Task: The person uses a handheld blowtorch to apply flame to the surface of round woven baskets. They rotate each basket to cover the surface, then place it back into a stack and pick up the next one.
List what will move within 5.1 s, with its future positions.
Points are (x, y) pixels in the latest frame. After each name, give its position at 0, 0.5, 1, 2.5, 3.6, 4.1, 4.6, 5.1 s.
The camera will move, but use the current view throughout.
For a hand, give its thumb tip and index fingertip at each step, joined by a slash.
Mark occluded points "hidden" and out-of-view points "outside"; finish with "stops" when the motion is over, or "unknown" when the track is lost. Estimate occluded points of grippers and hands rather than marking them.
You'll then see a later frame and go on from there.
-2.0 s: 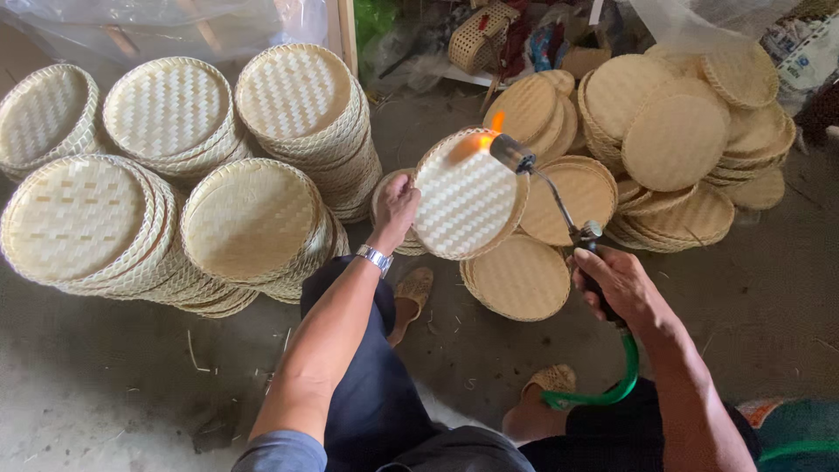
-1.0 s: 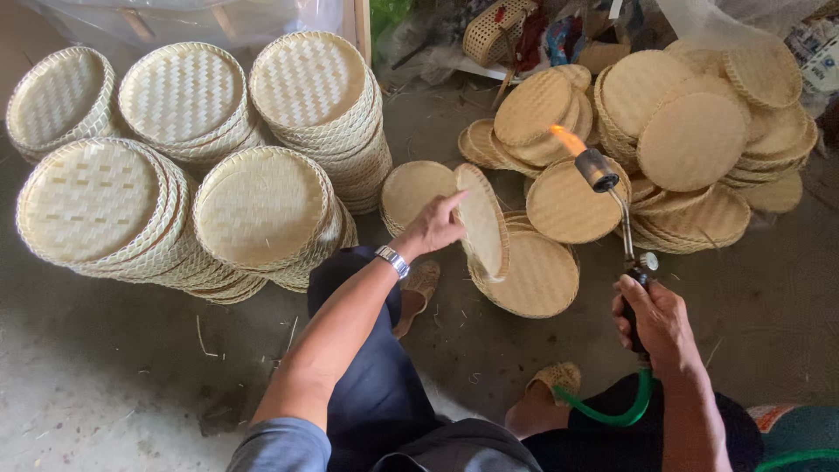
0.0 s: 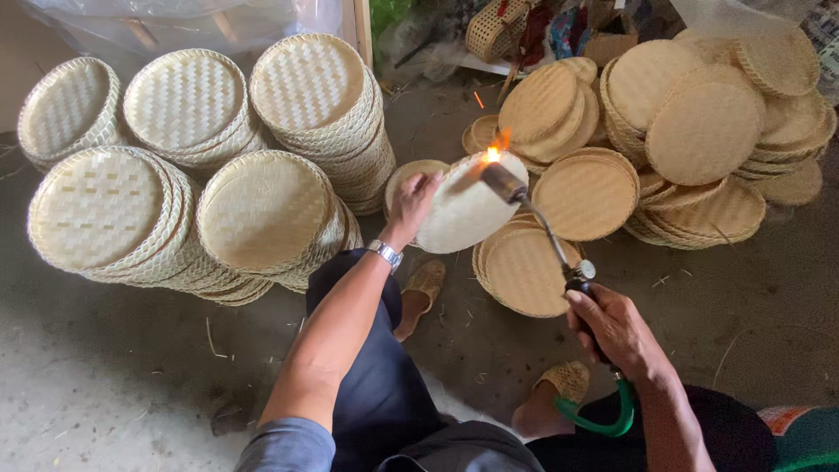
handheld blowtorch: (564, 262) (600, 263) (650, 274) (569, 292) (572, 238) (548, 247) (554, 270) (544, 269)
round woven bamboo basket: (469, 203) (461, 190) (466, 158) (439, 120) (456, 162) (441, 152) (408, 152) (423, 147)
left hand: (438, 175)/(437, 193) (433, 177)/(435, 177) (385, 142)/(393, 144) (366, 138)/(377, 123) (425, 174)/(431, 164) (415, 165)/(419, 154) (383, 149)/(382, 141) (395, 152)/(397, 143)
right hand: (574, 291)/(575, 319) (611, 297)/(607, 321) (662, 301)/(647, 314) (586, 319)/(585, 346) (579, 262)/(576, 286) (554, 270)/(563, 304) (562, 295)/(570, 326) (557, 293)/(563, 323)

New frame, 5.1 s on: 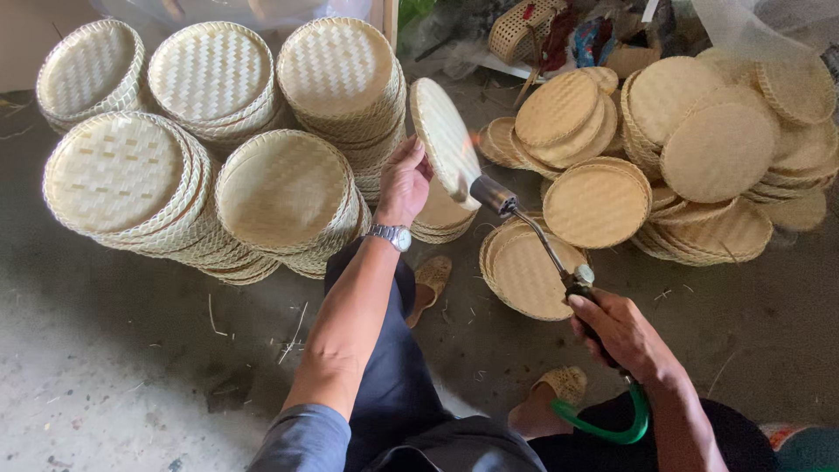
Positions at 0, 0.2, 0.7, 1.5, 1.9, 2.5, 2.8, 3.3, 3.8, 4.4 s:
handheld blowtorch: (562, 271) (568, 263) (560, 276) (565, 237) (587, 289) (627, 238) (619, 237) (633, 248) (628, 241) (637, 236)
round woven bamboo basket: (444, 142) (462, 148) (441, 140) (460, 173) (456, 140) (449, 198) (440, 179) (436, 183) stops
left hand: (418, 144)/(420, 136) (427, 149)/(432, 140) (420, 145)/(423, 138) (441, 169)/(445, 161) (410, 147)/(414, 137) (457, 194)/(456, 194) (447, 226)/(448, 226) (436, 239)/(436, 238) (477, 263)/(461, 259) (486, 301)/(481, 301)
right hand: (574, 296)/(578, 327) (578, 284)/(580, 313) (570, 302)/(579, 330) (575, 260)/(572, 284) (593, 306)/(595, 340) (634, 257)/(624, 275) (628, 258)/(614, 267) (643, 268)/(631, 276) (639, 265)/(625, 273) (638, 255)/(635, 280)

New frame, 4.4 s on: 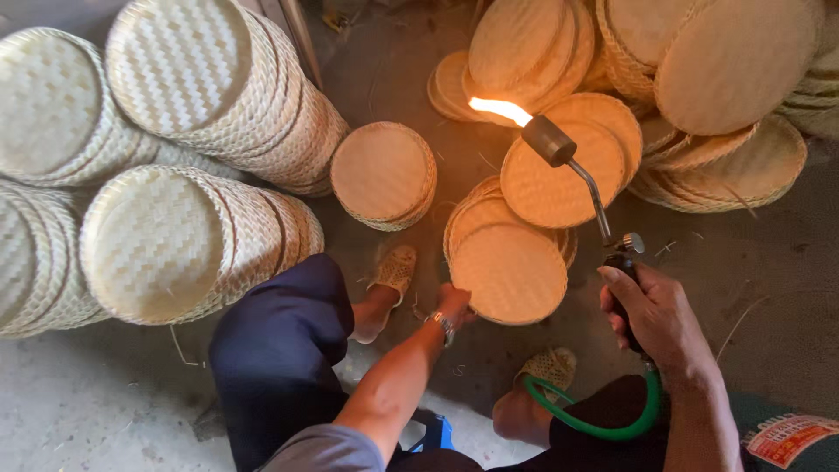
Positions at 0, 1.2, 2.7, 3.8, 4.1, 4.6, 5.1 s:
handheld blowtorch: (608, 241) (549, 315) (607, 285) (546, 286) (567, 292) (523, 344) (520, 285)
round woven bamboo basket: (509, 273) (387, 126) (429, 199) (433, 216) (442, 195) (420, 151) (436, 168)
left hand: (471, 287)/(467, 286) (354, 177)/(350, 167) (379, 191)/(371, 179) (396, 199)/(388, 195) (390, 192)/(392, 180) (378, 182)/(378, 168) (385, 190)/(388, 179)
right hand: (610, 270)/(607, 302) (559, 347)/(564, 380) (614, 309)/(623, 344) (552, 309)/(558, 342) (567, 318)/(571, 355) (533, 371)/(537, 401) (524, 314)/(526, 342)

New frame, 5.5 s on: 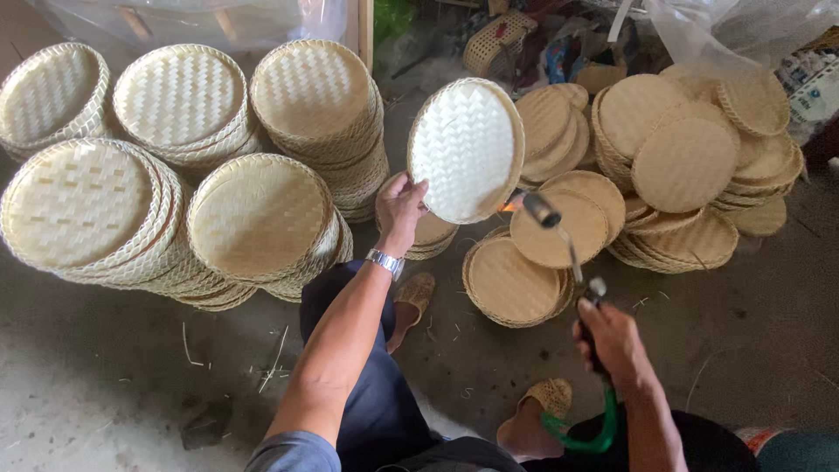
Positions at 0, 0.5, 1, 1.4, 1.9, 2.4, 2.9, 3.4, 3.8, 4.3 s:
handheld blowtorch: (579, 279) (618, 244) (634, 248) (634, 257) (626, 261) (563, 277) (576, 271) (604, 282) (612, 269) (613, 259)
round woven bamboo basket: (465, 151) (487, 151) (538, 215) (532, 292) (495, 272) (474, 225) (471, 215) (473, 196) (478, 183) (478, 177)
left hand: (426, 182)/(426, 180) (444, 198)/(442, 191) (489, 246)/(464, 229) (493, 227)/(494, 200) (474, 223)/(474, 218) (446, 209)/(442, 200) (436, 200)/(433, 191) (421, 190)/(421, 187) (417, 182)/(419, 177) (414, 184)/(417, 175)
right hand: (588, 303)/(581, 329) (590, 263)/(587, 274) (589, 264)/(598, 271) (606, 300)/(615, 298) (618, 282)/(613, 309) (564, 305)/(568, 330) (578, 300)/(580, 328) (604, 307)/(606, 338) (614, 295)/(612, 325) (614, 288)/(612, 318)

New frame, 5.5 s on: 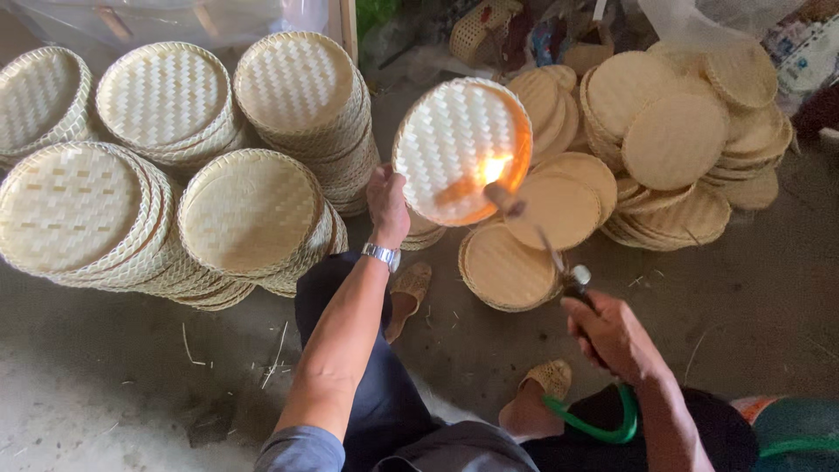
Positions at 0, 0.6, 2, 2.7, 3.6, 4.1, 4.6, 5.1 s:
handheld blowtorch: (561, 270) (557, 259) (569, 273) (585, 255) (601, 286) (589, 255) (550, 263) (548, 281)
round woven bamboo basket: (461, 152) (477, 207) (462, 207) (470, 194) (446, 141) (465, 182) (451, 166) (419, 149)
left hand: (401, 176)/(401, 168) (425, 199)/(421, 165) (422, 192)/(427, 201) (422, 180)/(428, 181) (370, 150)/(379, 143) (411, 177)/(422, 171) (415, 178)/(421, 169) (370, 160)/(375, 149)
right hand: (571, 303)/(577, 330) (561, 293)/(561, 313) (572, 301)/(573, 327) (595, 289)/(588, 311) (616, 311)/(614, 343) (602, 281)/(594, 295) (562, 284)/(576, 317) (565, 305)/(573, 333)

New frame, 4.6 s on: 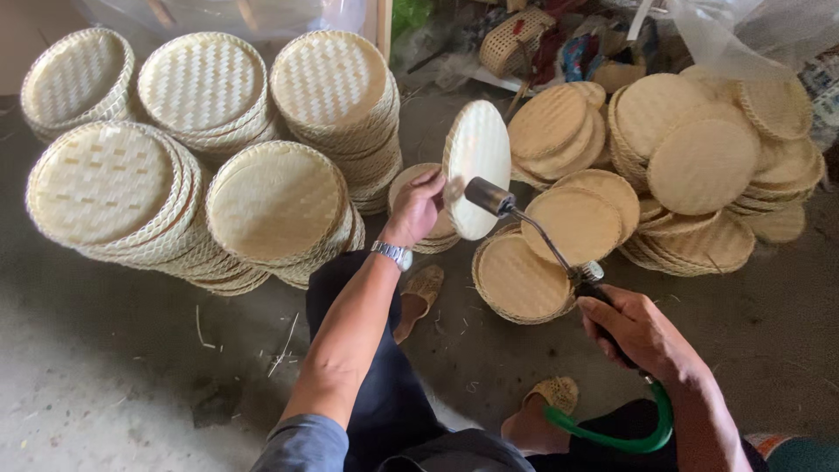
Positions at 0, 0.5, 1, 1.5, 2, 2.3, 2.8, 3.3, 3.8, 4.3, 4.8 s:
handheld blowtorch: (572, 273) (568, 290) (605, 292) (624, 278) (617, 265) (623, 258) (625, 267) (622, 262) (622, 253) (640, 256) (664, 278)
round woven bamboo basket: (476, 169) (444, 149) (461, 152) (478, 174) (461, 205) (425, 192) (416, 195) stops
round woven bamboo basket: (523, 278) (523, 278) (523, 278) (523, 278) (523, 278) (523, 278) (523, 278) (523, 278) (513, 277) (522, 269) (506, 196)
left hand: (439, 178)/(446, 170) (396, 158)/(402, 147) (391, 156)/(400, 145) (407, 160)/(419, 155) (457, 213)/(457, 206) (442, 223)/(443, 222) (429, 240)/(433, 237) (469, 278)/(464, 264) (477, 296)/(471, 294) (499, 273)/(496, 268) (461, 199)/(458, 193)
right hand: (582, 294)/(595, 329) (584, 316)/(590, 345) (618, 319)/(617, 350) (632, 303)/(622, 321) (625, 295)/(627, 322) (629, 282)/(627, 309) (639, 296)/(627, 303) (629, 285)/(625, 306) (628, 280)/(626, 304) (643, 282)/(637, 307) (671, 304)/(656, 313)

